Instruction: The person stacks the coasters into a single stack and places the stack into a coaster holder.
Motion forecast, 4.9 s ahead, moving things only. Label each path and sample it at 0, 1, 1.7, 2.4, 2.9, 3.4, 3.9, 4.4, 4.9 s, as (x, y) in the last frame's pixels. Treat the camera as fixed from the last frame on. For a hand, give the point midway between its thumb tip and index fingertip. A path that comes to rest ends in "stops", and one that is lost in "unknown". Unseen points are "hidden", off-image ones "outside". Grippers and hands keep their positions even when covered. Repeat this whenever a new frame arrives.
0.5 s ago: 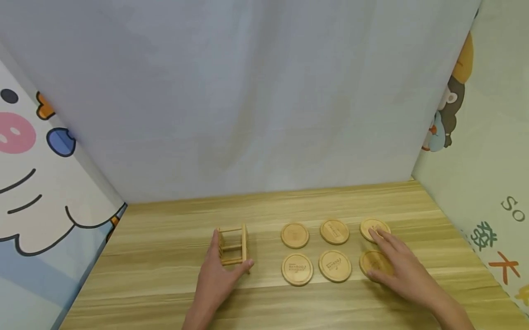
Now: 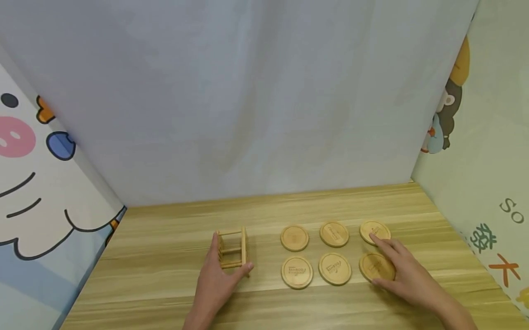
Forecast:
round wooden coaster: (377, 268) (377, 268) (376, 269) (374, 267) (370, 266) (364, 268) (358, 268) (353, 268) (350, 267)
right hand: (361, 252) (359, 258) (359, 259) (356, 257) (352, 256) (346, 258) (341, 258) (335, 257) (332, 257)

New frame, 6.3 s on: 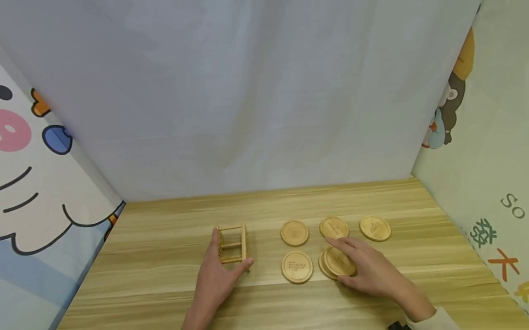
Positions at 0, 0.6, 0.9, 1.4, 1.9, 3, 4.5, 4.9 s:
right hand: (325, 252) (323, 252) (321, 252) (320, 253) (321, 254) (317, 249) (291, 257) (288, 257)

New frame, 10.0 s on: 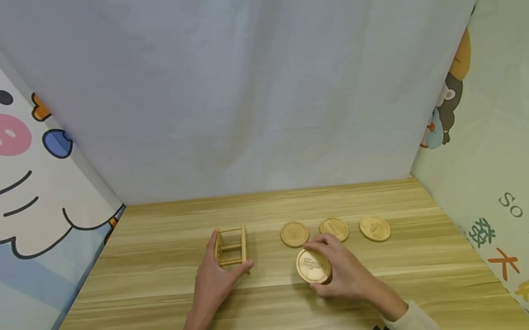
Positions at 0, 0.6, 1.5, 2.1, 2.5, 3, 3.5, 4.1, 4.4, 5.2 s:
round wooden coaster: (313, 266) (320, 263) (334, 257) stops
right hand: (301, 260) (308, 257) (320, 249) (323, 251) (322, 252) (322, 252) (322, 253) (321, 253) (322, 253) (336, 233)

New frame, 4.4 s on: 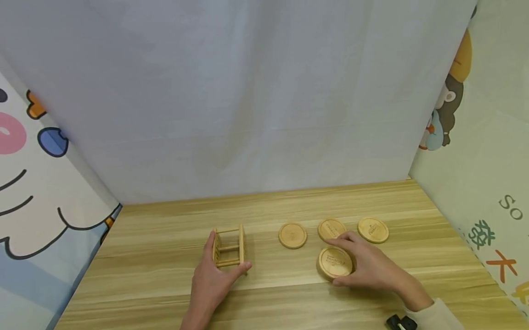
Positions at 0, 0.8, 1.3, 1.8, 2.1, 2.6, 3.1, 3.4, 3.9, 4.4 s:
right hand: (321, 255) (335, 234) (345, 223) (351, 219) (353, 219) (355, 219) (357, 221) (357, 222) stops

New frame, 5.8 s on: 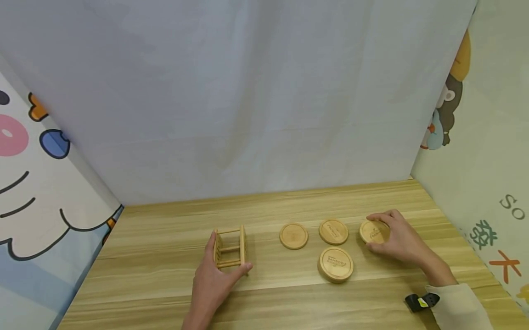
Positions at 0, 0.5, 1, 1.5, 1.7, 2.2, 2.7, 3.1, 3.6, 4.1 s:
round wooden coaster: (374, 232) (372, 233) (366, 234) (360, 239) (358, 241) (353, 246) (348, 250) (345, 254) (340, 259) (338, 261)
right hand: (358, 228) (356, 230) (349, 231) (343, 236) (342, 238) (337, 243) (334, 246) (330, 250) (324, 255) (323, 257)

